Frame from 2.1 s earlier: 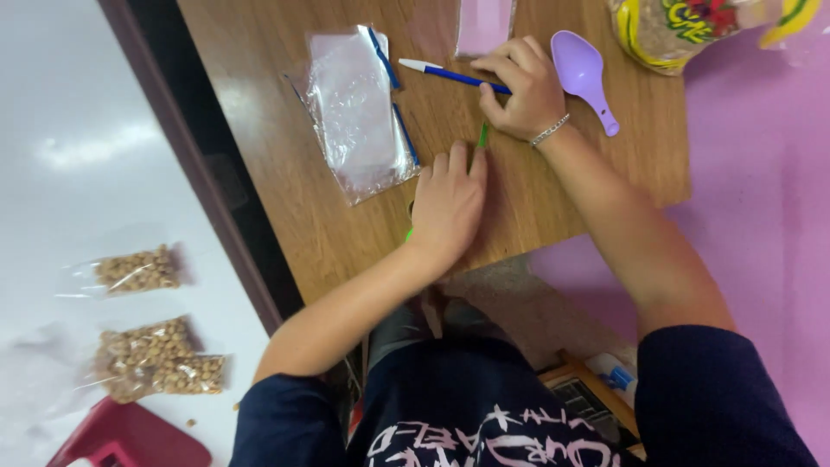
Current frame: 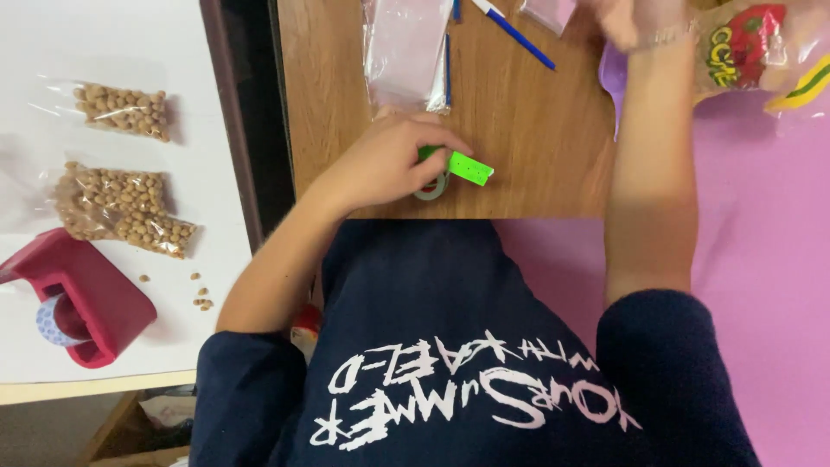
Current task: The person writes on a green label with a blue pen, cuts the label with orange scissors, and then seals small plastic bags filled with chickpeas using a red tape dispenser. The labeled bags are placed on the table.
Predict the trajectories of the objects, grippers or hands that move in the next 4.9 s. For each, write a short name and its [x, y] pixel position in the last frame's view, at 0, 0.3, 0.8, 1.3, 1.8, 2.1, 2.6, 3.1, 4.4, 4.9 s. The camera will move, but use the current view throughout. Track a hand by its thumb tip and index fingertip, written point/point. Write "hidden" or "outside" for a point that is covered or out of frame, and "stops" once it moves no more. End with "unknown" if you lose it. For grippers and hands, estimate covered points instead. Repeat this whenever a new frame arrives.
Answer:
green label roll: [441, 171] [451, 179] [465, 183] [458, 190] [456, 194] [455, 197] stops
orange scissors: hidden [606, 141] [534, 226] [508, 252] [496, 243] stops
left hand: [446, 152]/[469, 153] [468, 174]/[479, 164] [477, 176]/[492, 177] [472, 180]/[486, 183] [471, 191]/[484, 193] [467, 191]/[483, 192] [470, 196]/[484, 198] [473, 198]/[486, 201] [466, 199]/[480, 200] [465, 198]/[479, 200]
right hand: outside [590, 188]/[560, 134] [545, 247]/[530, 218] [506, 280]/[501, 246] [497, 272]/[492, 236] [501, 274]/[496, 239] [500, 271]/[495, 234] [497, 270]/[493, 233] [497, 273]/[487, 241] [496, 272]/[487, 240]

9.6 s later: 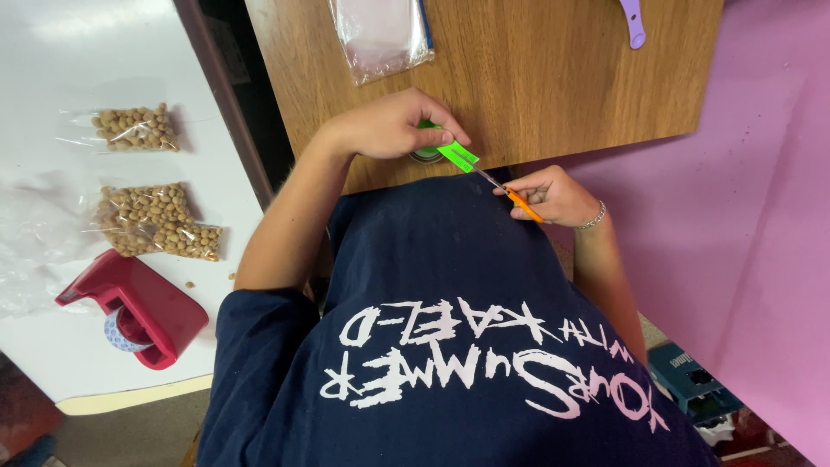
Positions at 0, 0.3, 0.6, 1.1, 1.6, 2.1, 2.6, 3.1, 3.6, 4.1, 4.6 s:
green label roll: [437, 149] [438, 150] [437, 150] [437, 151] [436, 150] [436, 151] [429, 137] [434, 127] [434, 119] [419, 103] [424, 116]
orange scissors: [504, 189] [504, 190] [502, 191] [500, 191] [501, 191] [503, 194] [557, 126] [557, 98] stops
left hand: [451, 139]/[469, 144] [451, 141]/[469, 145] [451, 138]/[469, 145] [451, 145]/[464, 148] [452, 146]/[462, 149] [452, 144]/[464, 149] [442, 115]/[456, 114] [450, 126]/[463, 101] [453, 113]/[458, 80] [542, 172]/[504, 90] [474, 236]/[468, 192]
right hand: [510, 218]/[493, 192] [509, 218]/[494, 194] [509, 219]/[492, 193] [507, 219]/[489, 194] [507, 219]/[490, 195] [510, 221]/[490, 193] [567, 160]/[575, 116] [533, 111]/[536, 82] [483, 94]/[480, 86] [473, 49]/[474, 34] [509, 12]/[504, 5]

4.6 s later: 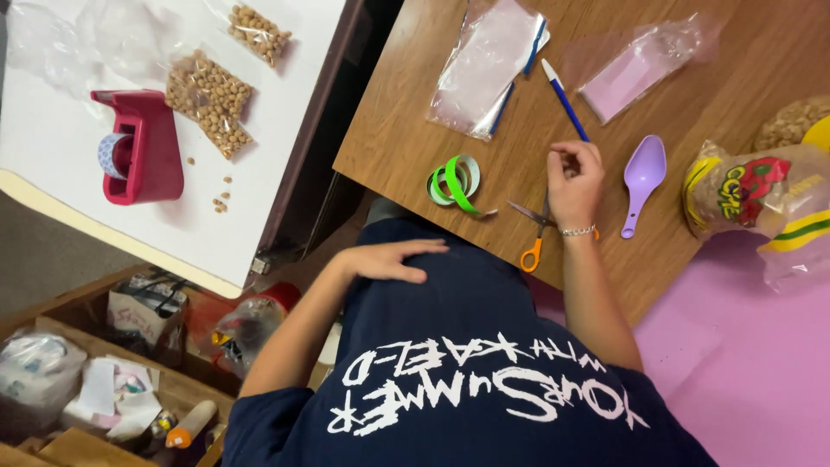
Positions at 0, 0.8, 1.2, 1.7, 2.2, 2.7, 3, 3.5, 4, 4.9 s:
small bag of chickpeas: [258, 34] [258, 34] [258, 34] [258, 34] [258, 34] [258, 34] [258, 34] [250, 34] [234, 31] [158, 220]
left hand: [427, 279]/[446, 249] [330, 263]/[328, 270] [256, 249]/[256, 246] [231, 257]/[232, 252] [218, 181]/[182, 156] [221, 189]/[221, 187] [217, 195]/[215, 188] outside outside [192, 270]/[201, 257]
right hand: [554, 154]/[553, 148] [451, 165]/[449, 152] [353, 189]/[345, 182] [256, 196]/[246, 194] [217, 137]/[211, 137] [238, 105]/[233, 105] [206, 31]/[203, 30] [217, 0]/outside outside [130, 197]/[125, 186]

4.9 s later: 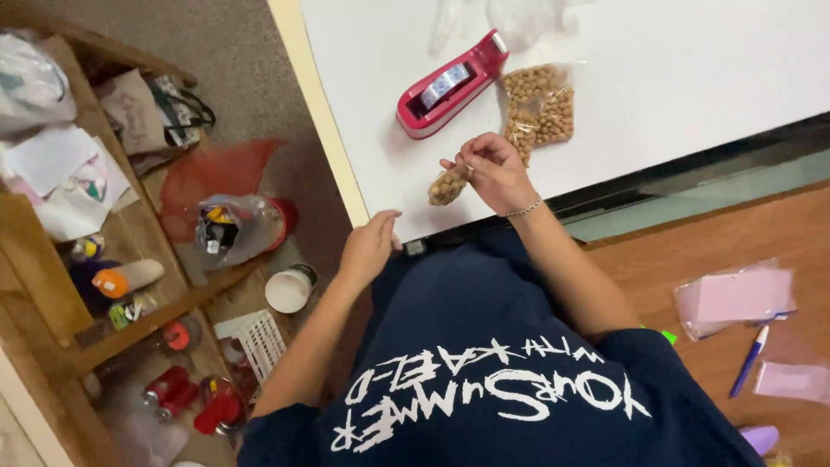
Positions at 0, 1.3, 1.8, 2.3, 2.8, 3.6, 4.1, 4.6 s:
small bag of chickpeas: [449, 184] [389, 195] [386, 204] [388, 193] stops
left hand: [395, 223]/[404, 216] [371, 197]/[371, 191] [365, 201]/[366, 200] [367, 195]/[367, 194] [367, 196]/[366, 195] [377, 185]/[369, 189] [383, 184]/[381, 188] [383, 190]/[374, 187]
right hand: [469, 160]/[474, 148] [408, 186]/[401, 187] [402, 193]/[400, 198] [401, 199]/[399, 204] [399, 200]/[400, 205] [402, 195]/[401, 201] [401, 196]/[404, 198] [392, 199]/[377, 177]

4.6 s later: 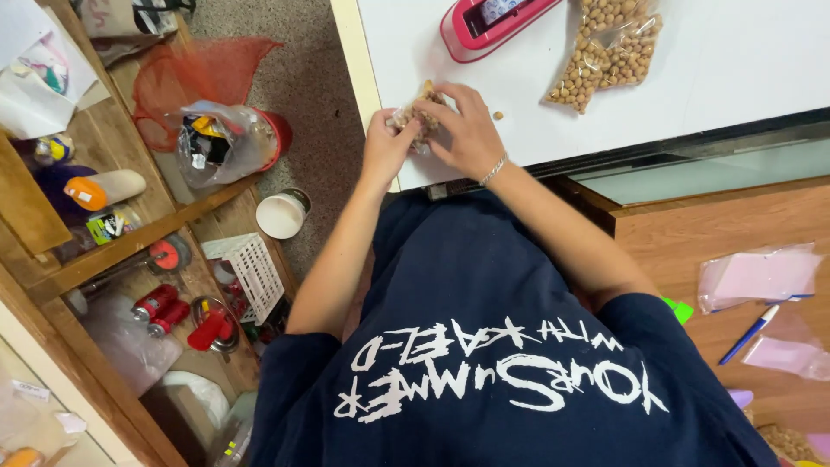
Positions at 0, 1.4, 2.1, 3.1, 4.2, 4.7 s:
small bag of chickpeas: [421, 117] [420, 103] [430, 93] stops
red tape dispenser: [495, 19] [495, 19] outside outside outside outside
left hand: [417, 119]/[405, 114] [417, 117]/[408, 91] [427, 117]/[408, 86] stops
right hand: [429, 133]/[417, 103] [431, 120]/[409, 77] outside outside [511, 4]/[516, 13] [513, 2]/[515, 10]

